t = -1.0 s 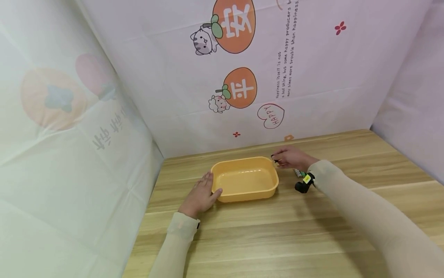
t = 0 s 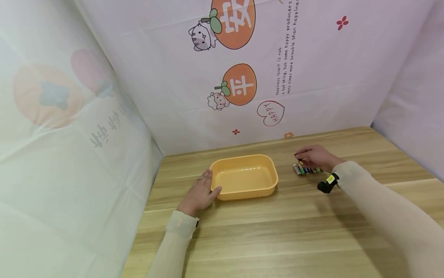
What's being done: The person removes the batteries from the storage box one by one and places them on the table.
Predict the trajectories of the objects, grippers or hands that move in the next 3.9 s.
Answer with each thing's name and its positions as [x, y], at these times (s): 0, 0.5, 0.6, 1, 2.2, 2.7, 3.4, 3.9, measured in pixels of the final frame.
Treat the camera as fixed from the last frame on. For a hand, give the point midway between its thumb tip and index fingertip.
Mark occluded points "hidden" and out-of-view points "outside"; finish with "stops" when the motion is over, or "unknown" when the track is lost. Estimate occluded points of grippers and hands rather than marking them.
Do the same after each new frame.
black and gold battery: [300, 161] [310, 161] [311, 161] [317, 163] [323, 165] stops
right hand: [301, 154] [311, 154] [312, 155] [317, 157] [324, 160] stops

